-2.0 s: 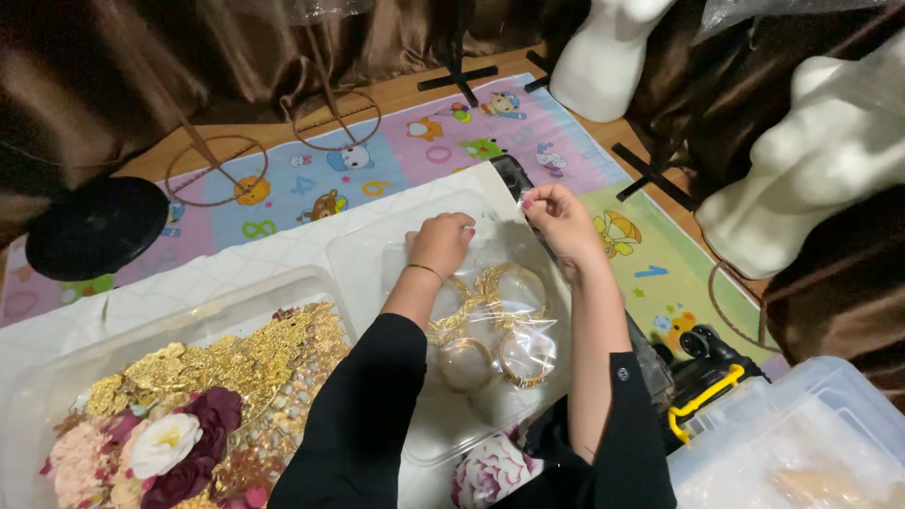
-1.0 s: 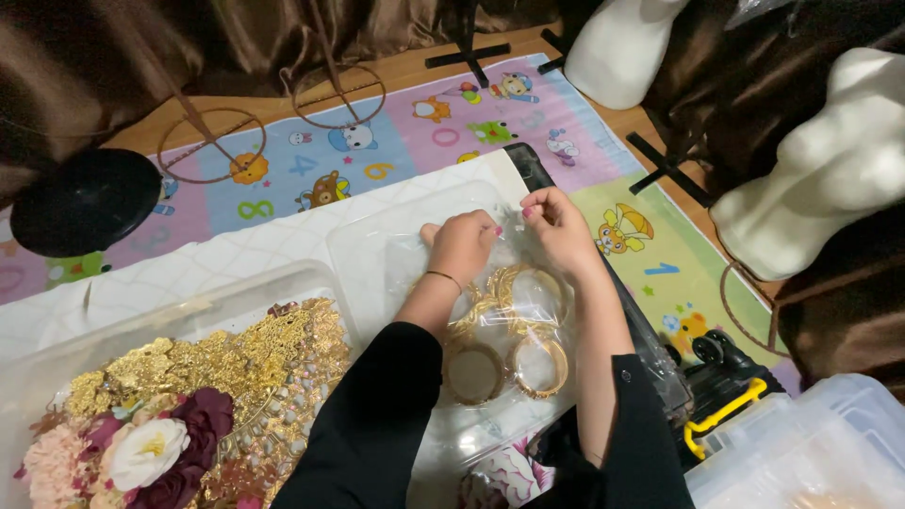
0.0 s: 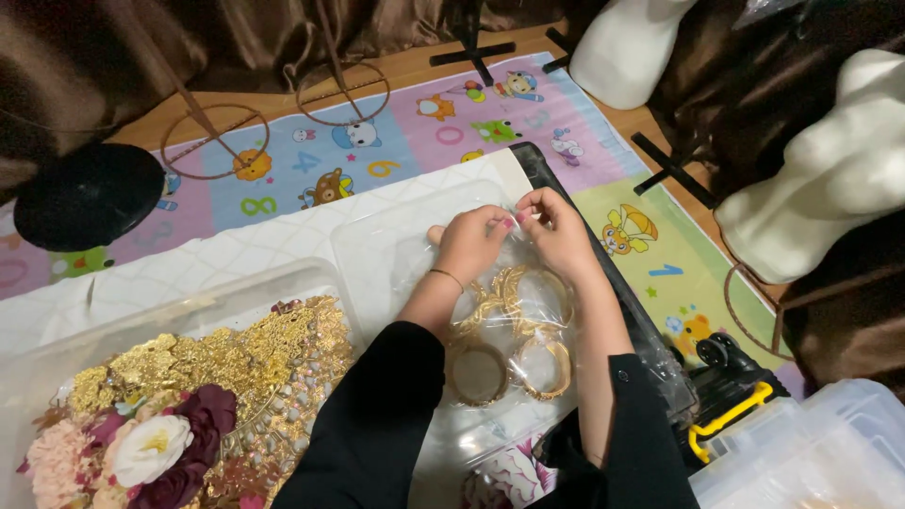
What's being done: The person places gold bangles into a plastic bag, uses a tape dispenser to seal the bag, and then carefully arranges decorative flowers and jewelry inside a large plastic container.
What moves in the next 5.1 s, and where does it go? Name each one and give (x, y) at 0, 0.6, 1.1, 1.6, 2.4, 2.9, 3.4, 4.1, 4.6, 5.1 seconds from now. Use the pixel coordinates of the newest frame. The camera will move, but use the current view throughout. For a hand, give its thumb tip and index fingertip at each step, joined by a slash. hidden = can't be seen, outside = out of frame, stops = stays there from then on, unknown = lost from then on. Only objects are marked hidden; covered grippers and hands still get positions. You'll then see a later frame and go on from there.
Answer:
clear plastic bag of gold bangles: (503, 320) (500, 319) (504, 319) (503, 321) (507, 321) (508, 320) (503, 321) (496, 307) (490, 308) (490, 302)
left hand: (507, 226)/(512, 220) (510, 231)/(510, 225) (515, 225)/(514, 222) (516, 224)/(515, 220) (517, 225)/(508, 217) (510, 219)/(500, 213) (468, 207)/(458, 215) (470, 190)/(465, 196) (450, 211)/(441, 214) (452, 205)/(442, 210)
right hand: (519, 221)/(517, 208) (518, 221)/(512, 211) (526, 215)/(520, 207) (534, 209)/(515, 191) (528, 220)/(525, 217) (532, 219)/(532, 218) (545, 223)/(541, 213) (567, 199)/(569, 194) (546, 224)/(550, 200) (550, 220)/(568, 197)

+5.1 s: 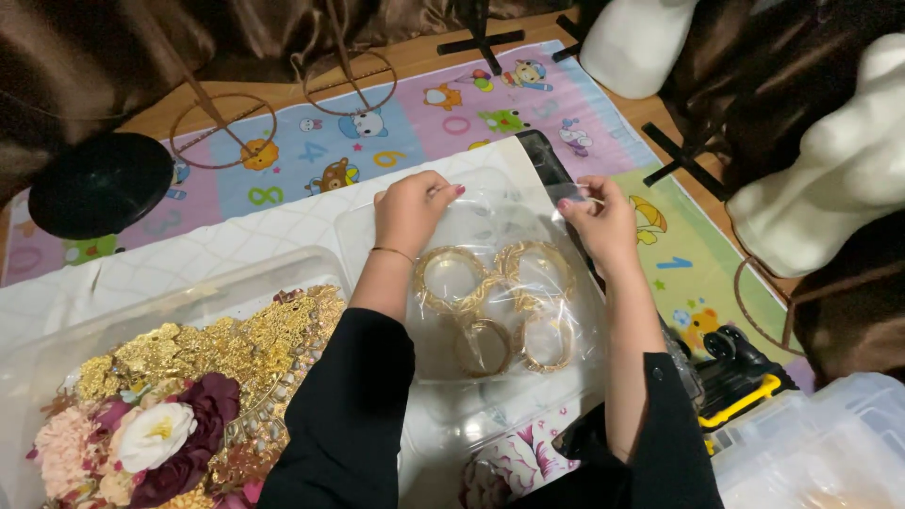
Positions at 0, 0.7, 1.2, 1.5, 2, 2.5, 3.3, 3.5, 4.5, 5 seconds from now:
clear plastic bag of gold bangles: (499, 290) (497, 290) (495, 288) (511, 291) (513, 288) (497, 283) (499, 293) (499, 294) (515, 257) (517, 257)
left hand: (460, 191)/(450, 196) (436, 194)/(433, 183) (435, 185)/(428, 174) (507, 258)/(517, 239) (514, 255)/(497, 235) (433, 246)/(399, 236) (429, 243)/(424, 244) (427, 230)/(430, 237) (421, 170)/(419, 170) (461, 209)/(437, 179)
right hand: (561, 206)/(579, 181) (573, 203)/(584, 193) (595, 257)/(601, 238) (563, 278)/(540, 255) (547, 262)/(547, 234) (552, 247)/(567, 250) (574, 238)/(571, 241) (578, 236)/(575, 238) (625, 211)/(618, 214) (633, 211)/(621, 217)

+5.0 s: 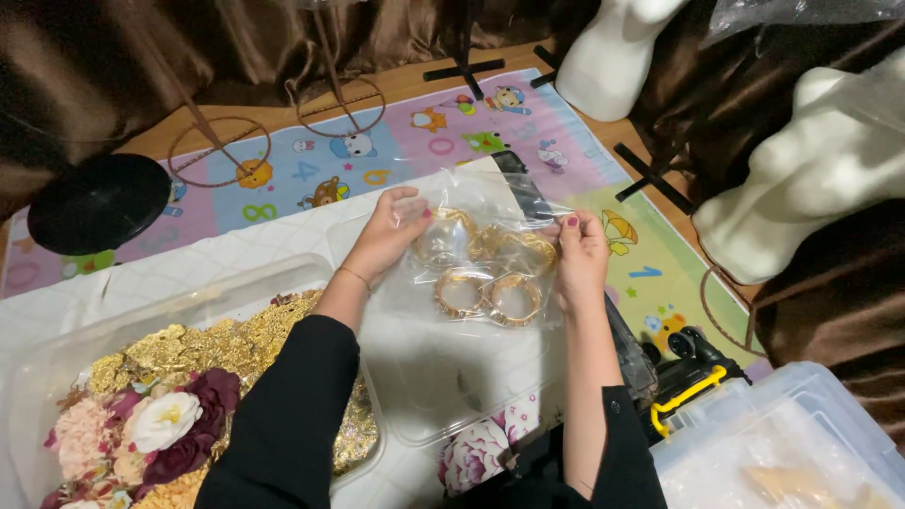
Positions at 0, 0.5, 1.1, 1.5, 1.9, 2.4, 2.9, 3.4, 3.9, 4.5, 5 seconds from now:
clear plastic bag of gold bangles: (484, 256) (485, 261) (490, 261) (484, 261) (483, 261) (484, 236) (484, 242) (488, 276) (498, 321) (516, 326) (494, 314)
left hand: (434, 215)/(414, 191) (429, 211)/(426, 214) (434, 214)/(430, 219) (443, 234)/(420, 205) (434, 226)/(433, 212) (429, 199)/(431, 180) (420, 226)/(426, 205) (418, 305)/(432, 282) (436, 366)/(438, 346) (431, 344)/(440, 341) (403, 313)/(421, 297)
right hand: (579, 214)/(570, 218) (580, 212)/(573, 214) (583, 212)/(579, 212) (559, 224)/(560, 221) (537, 236)/(543, 229) (554, 217)/(556, 209) (553, 237)/(558, 227) (561, 294)/(560, 287) (577, 346)/(577, 338) (600, 329)/(599, 320) (590, 296)/(596, 283)

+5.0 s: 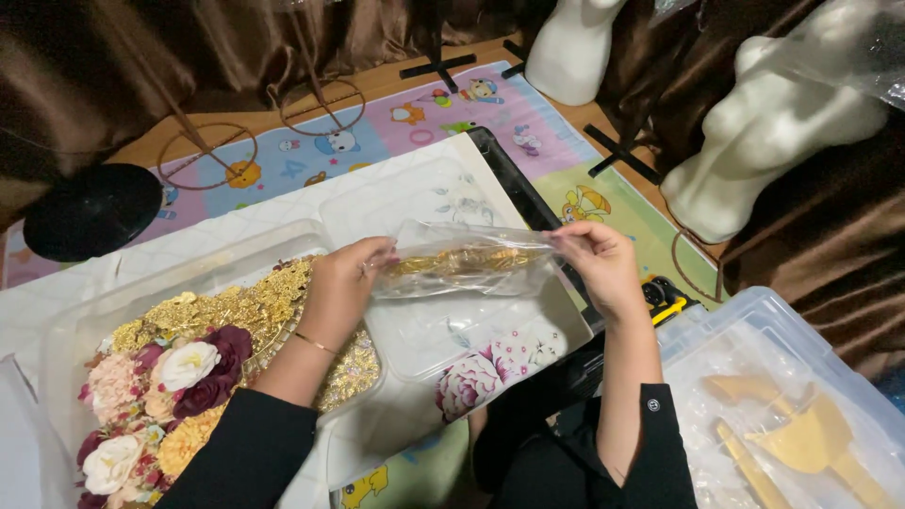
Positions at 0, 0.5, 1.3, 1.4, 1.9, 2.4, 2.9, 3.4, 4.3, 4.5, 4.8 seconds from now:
clear plastic bag of gold bangles: (464, 262) (466, 261) (462, 260) (461, 257) (452, 246) (457, 232) (465, 237) (462, 230) (464, 222) stops
left hand: (381, 264)/(396, 247) (386, 255)/(386, 242) (382, 215)/(386, 218) (384, 201)/(390, 207) (409, 171)/(405, 173) (431, 163)/(429, 163) (463, 172)/(450, 147) (462, 217)/(414, 167) (447, 275)/(409, 195) (415, 311)/(394, 237) (359, 366)/(367, 316)
right hand: (550, 243)/(556, 231) (551, 241)/(557, 235) (565, 217)/(564, 224) (569, 215)/(570, 220) (549, 222)/(546, 228) (542, 227)/(541, 230) (526, 258)/(539, 252) (535, 254)/(550, 244) (566, 250)/(583, 244) (569, 247)/(587, 241) (519, 246)/(535, 227)

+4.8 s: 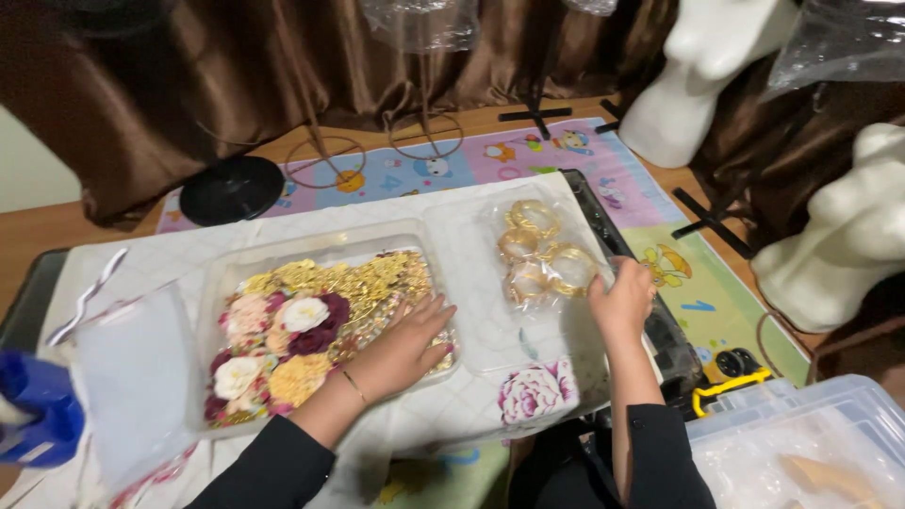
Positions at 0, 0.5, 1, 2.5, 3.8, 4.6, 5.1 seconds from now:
flower cluster with pale pink pompom bloom: (288, 320) (288, 320) (288, 320) (282, 318) (274, 300) (369, 292) (388, 282)
flower cluster with yellow pompom bloom: (269, 383) (269, 383) (269, 383) (269, 383) (269, 383) (274, 377) (302, 370)
left hand: (446, 349)/(458, 309) (358, 391)/(367, 357) (281, 364)/(294, 358) (251, 334)/(243, 327) (233, 288)/(240, 284) (301, 377)/(302, 337) (320, 397)/(310, 350)
right hand: (597, 279)/(615, 264) (477, 310)/(480, 285) (426, 325)/(418, 306) (332, 347)/(337, 336) (294, 307)/(337, 277) (380, 298)/(389, 257) (397, 282)/(408, 253)

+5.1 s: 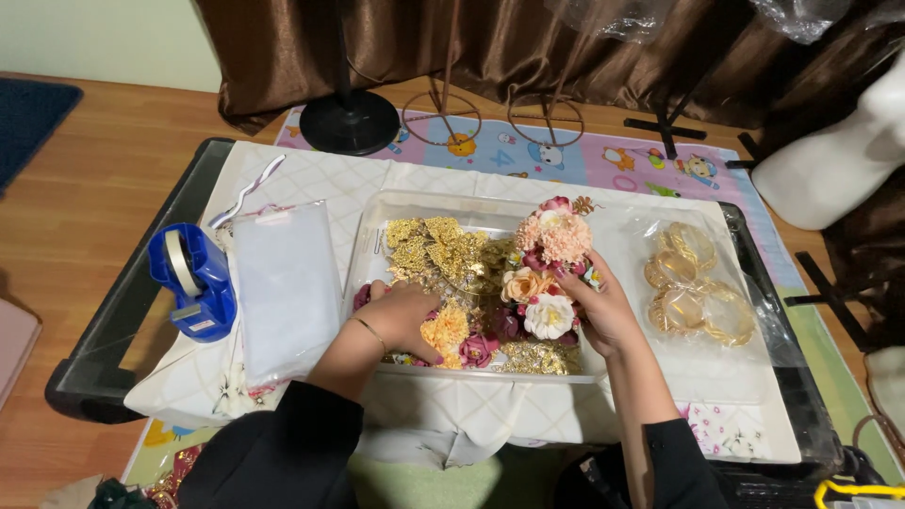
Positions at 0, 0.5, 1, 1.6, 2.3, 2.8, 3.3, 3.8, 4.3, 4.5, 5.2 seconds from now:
flower cluster with pale pink pompom bloom: (549, 271) (558, 267) (574, 263) (539, 287) (522, 293) (518, 305) stops
flower cluster with yellow pompom bloom: (434, 332) (432, 329) (439, 264) (455, 286) (452, 293) (441, 304) stops
left hand: (446, 364)/(435, 313) (437, 362)/(444, 306) (452, 278)/(423, 244) (470, 266)/(447, 274) (441, 280)/(433, 252) (327, 329)/(342, 312) (294, 412)/(296, 370) (279, 386)/(287, 375) (289, 391)/(294, 388) (297, 388)/(297, 385) (297, 382)/(302, 377)
right hand: (560, 274)/(570, 247) (573, 266)/(582, 244) (592, 263)/(599, 240) (546, 282)/(556, 258) (528, 283)/(562, 243) (497, 301)/(491, 282) (405, 349)/(392, 333) (302, 403)/(291, 380) (311, 386)/(309, 374) (311, 389)/(312, 381) (310, 387)/(311, 383)

